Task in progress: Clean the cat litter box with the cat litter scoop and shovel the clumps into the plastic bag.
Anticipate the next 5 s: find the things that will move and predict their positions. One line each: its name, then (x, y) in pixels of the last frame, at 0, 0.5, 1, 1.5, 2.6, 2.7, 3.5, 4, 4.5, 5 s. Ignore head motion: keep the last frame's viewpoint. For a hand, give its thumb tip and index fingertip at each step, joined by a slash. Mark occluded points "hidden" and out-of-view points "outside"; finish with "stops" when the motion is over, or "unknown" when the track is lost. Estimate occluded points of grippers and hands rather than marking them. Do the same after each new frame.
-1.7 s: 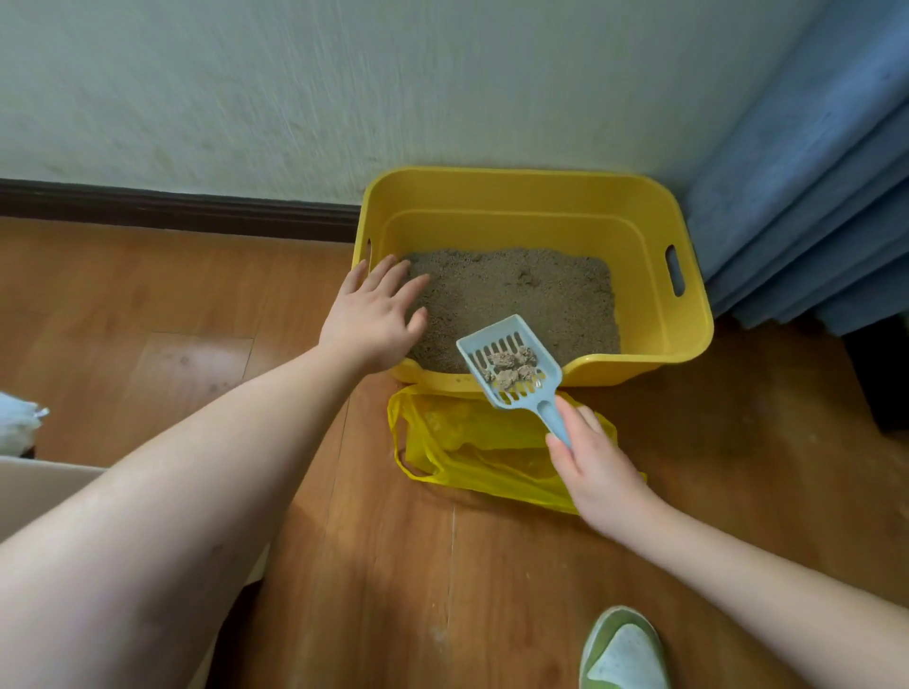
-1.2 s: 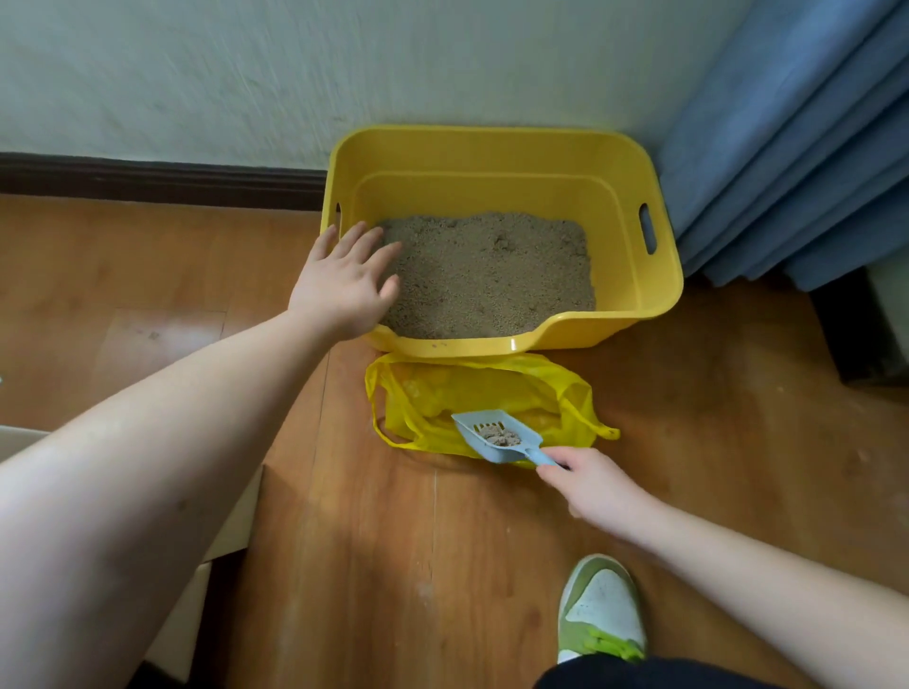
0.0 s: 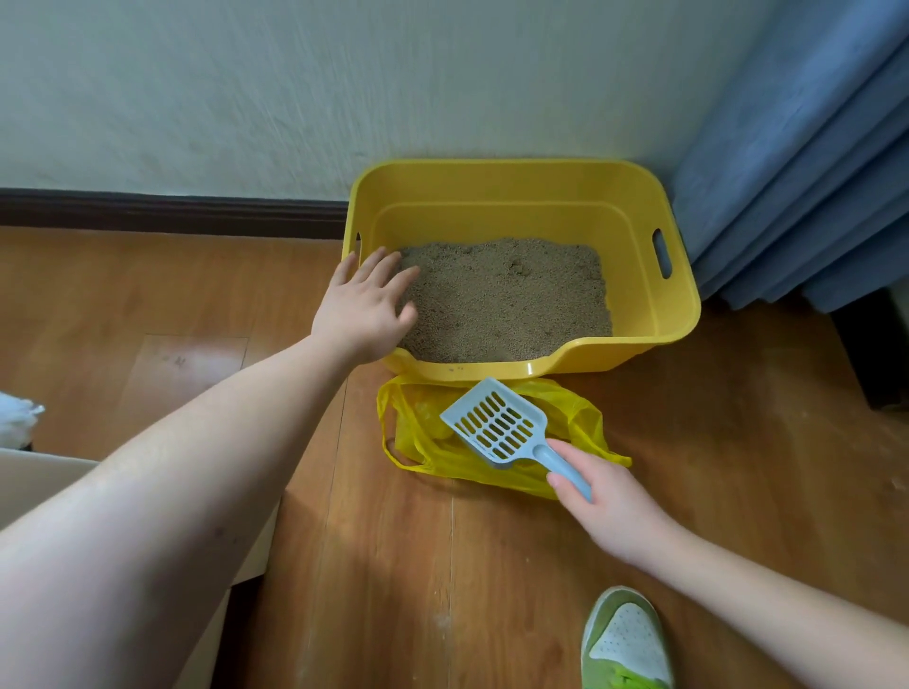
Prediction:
light blue litter scoop: (507, 430) (545, 295) (528, 296) (515, 279) (542, 252) (542, 256) (518, 317) (497, 441) (527, 438) (529, 388)
left hand: (411, 297)/(415, 264) (416, 309)/(424, 269) (418, 309)/(431, 273) (417, 310)/(426, 272) (418, 302)/(427, 264) (418, 303)/(427, 265) (418, 302)/(422, 264) (416, 305)/(421, 270) (418, 307)/(420, 272) (415, 308)/(418, 277)
right hand: (549, 472)/(541, 436) (575, 306)/(574, 316) (556, 315)/(560, 310) (515, 295)/(517, 299) (560, 286)/(558, 288) (562, 297)/(562, 302) (542, 367)/(537, 364) (529, 470)/(541, 482) (556, 435)/(569, 445) (559, 395)/(568, 396)

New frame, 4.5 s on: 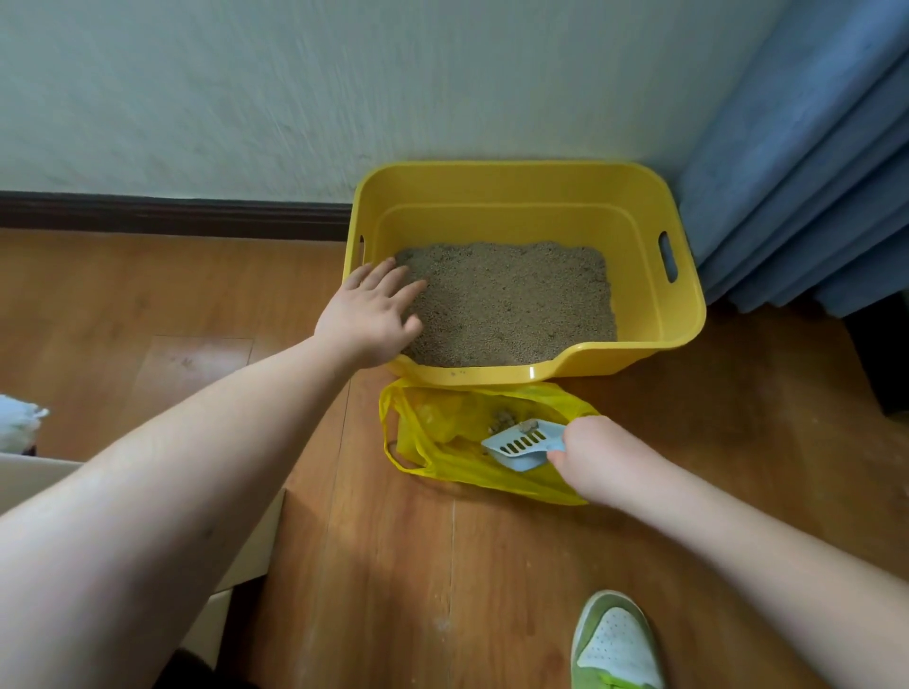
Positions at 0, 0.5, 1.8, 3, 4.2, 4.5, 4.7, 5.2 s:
light blue litter scoop: (528, 443) (529, 393) (443, 280) (470, 253) (532, 414) (540, 429) (539, 427) (569, 301)
left hand: (420, 311)/(422, 275) (417, 311)/(421, 280) (401, 295)/(376, 240) (404, 293)/(379, 238) (406, 293)/(384, 250) (407, 296)/(386, 254) (408, 295)/(389, 255) (418, 304)/(418, 262)
right hand: (557, 441)/(570, 450) (559, 401)/(568, 402) (434, 302)/(426, 306) (467, 294)/(463, 303) (566, 465)/(568, 461) (630, 513)/(608, 481) (621, 517)/(604, 479) (607, 361)/(613, 343)

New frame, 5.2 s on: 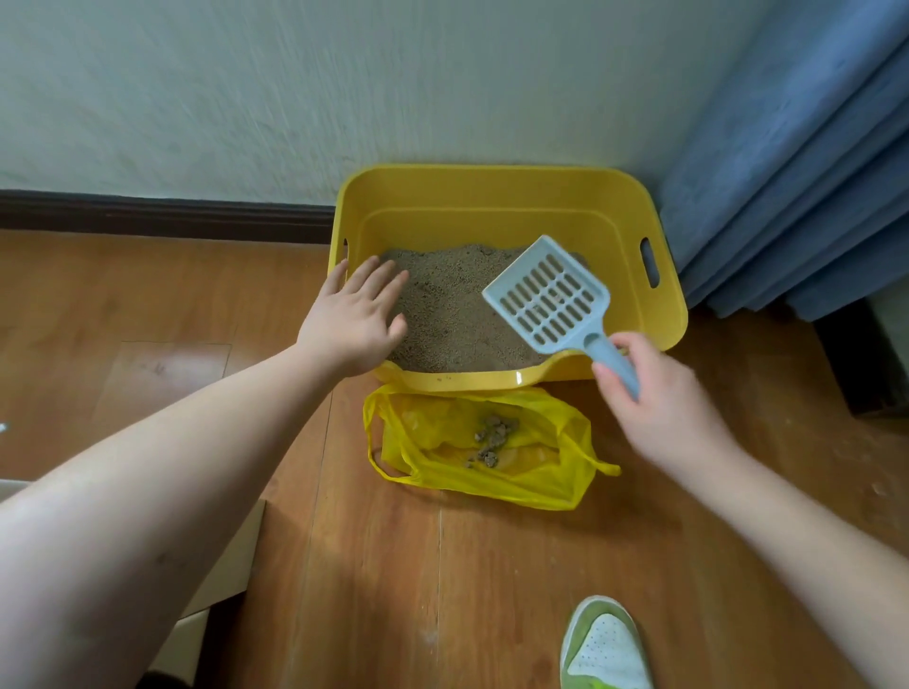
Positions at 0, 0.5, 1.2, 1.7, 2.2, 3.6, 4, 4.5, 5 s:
light blue litter scoop: (557, 307) (571, 336) (518, 317) (492, 290) (497, 275) (490, 246) (512, 260) (515, 350) (488, 470)
right hand: (595, 367)/(600, 349) (604, 328)/(615, 334) (546, 324)/(549, 332) (498, 311)/(492, 312) (497, 285)/(490, 293) (496, 283)/(497, 297) (518, 311)/(520, 325) (532, 406)/(541, 422) (514, 507)/(521, 521)

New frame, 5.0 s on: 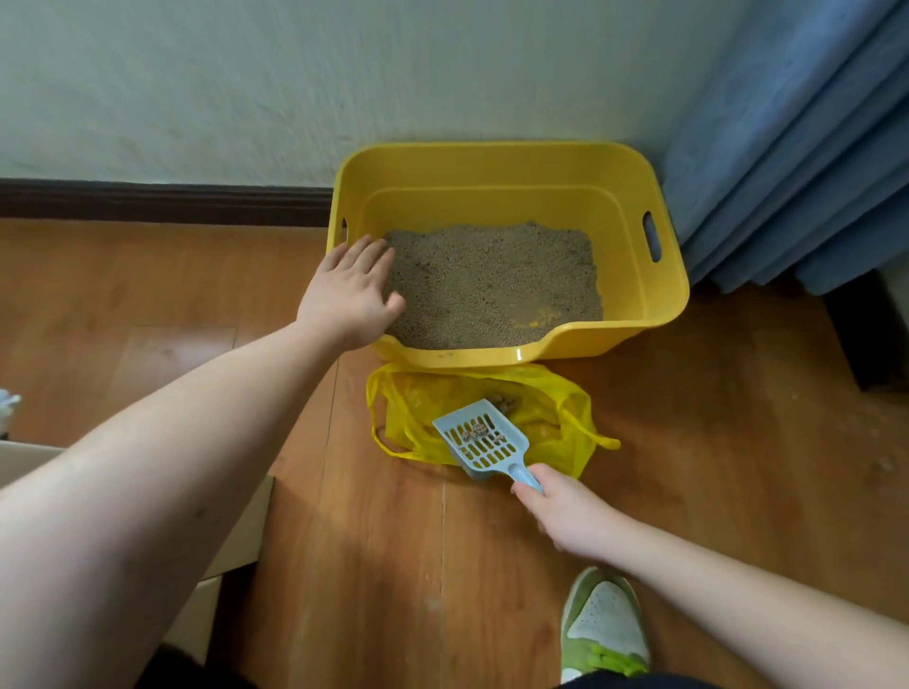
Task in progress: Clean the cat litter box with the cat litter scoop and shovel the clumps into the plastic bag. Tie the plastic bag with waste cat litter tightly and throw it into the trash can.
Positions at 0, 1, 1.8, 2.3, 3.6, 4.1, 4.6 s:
light blue litter scoop: (487, 443) (494, 398) (525, 281) (502, 266) (513, 276) stops
yellow plastic bag: (483, 412) (483, 412) (483, 412) (483, 412) (483, 412) (486, 422) (484, 433)
left hand: (401, 289)/(390, 246) (401, 287)/(390, 244) (399, 285)/(387, 240) (398, 286)/(387, 244) (414, 297)/(405, 249) (381, 468)/(442, 422) (380, 430)/(421, 426)
right hand: (513, 480)/(521, 494) (530, 424)/(512, 448) (553, 285)/(564, 287) (532, 285)/(537, 280) (541, 379)/(534, 370) (573, 441)/(580, 397) (584, 454)/(575, 440)

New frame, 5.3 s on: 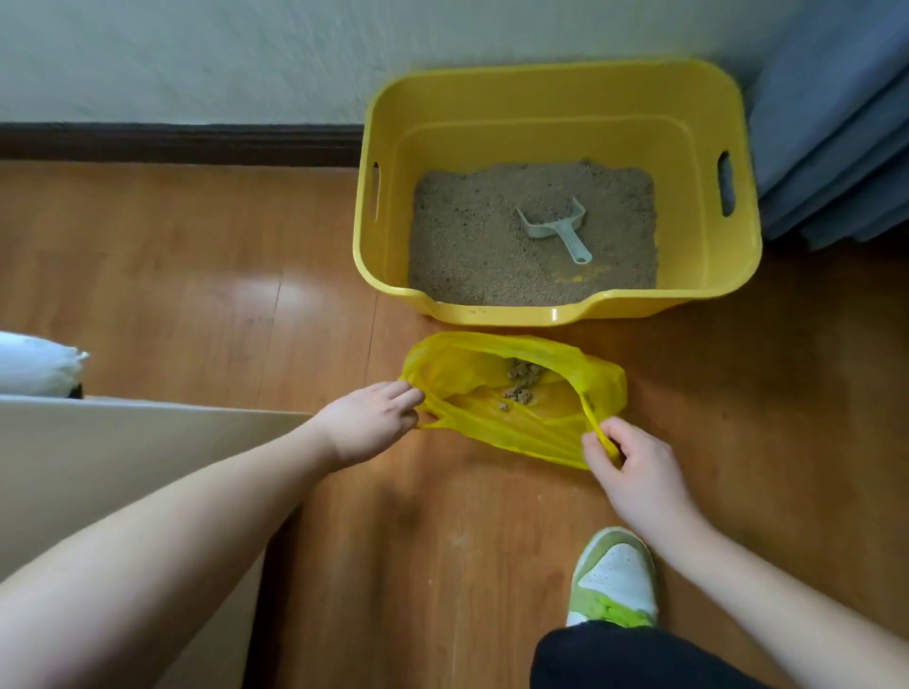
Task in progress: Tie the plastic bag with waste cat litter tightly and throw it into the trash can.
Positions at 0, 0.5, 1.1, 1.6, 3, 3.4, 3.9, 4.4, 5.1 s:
yellow plastic bag: (511, 395) (536, 435) hidden hidden hidden hidden hidden hidden hidden
left hand: (401, 417)/(398, 421) (386, 457)/(410, 436) unknown
right hand: (584, 434)/(611, 464) (637, 467)/(628, 469) unknown

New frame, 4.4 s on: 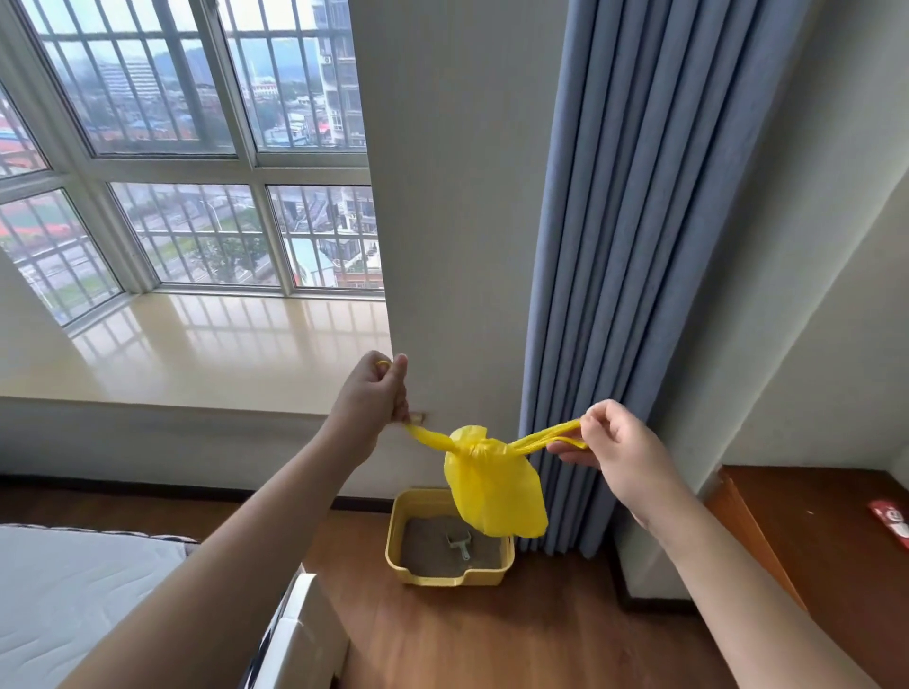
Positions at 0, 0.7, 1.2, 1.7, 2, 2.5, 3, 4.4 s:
yellow plastic bag: (493, 483) (519, 551) (448, 616) outside outside hidden hidden hidden
left hand: (403, 357)/(392, 377) (483, 531)/(489, 489) (427, 605)/(427, 562) outside outside unknown
right hand: (585, 414)/(577, 432) (593, 447)/(597, 452) (459, 596)/(468, 513) outside outside unknown

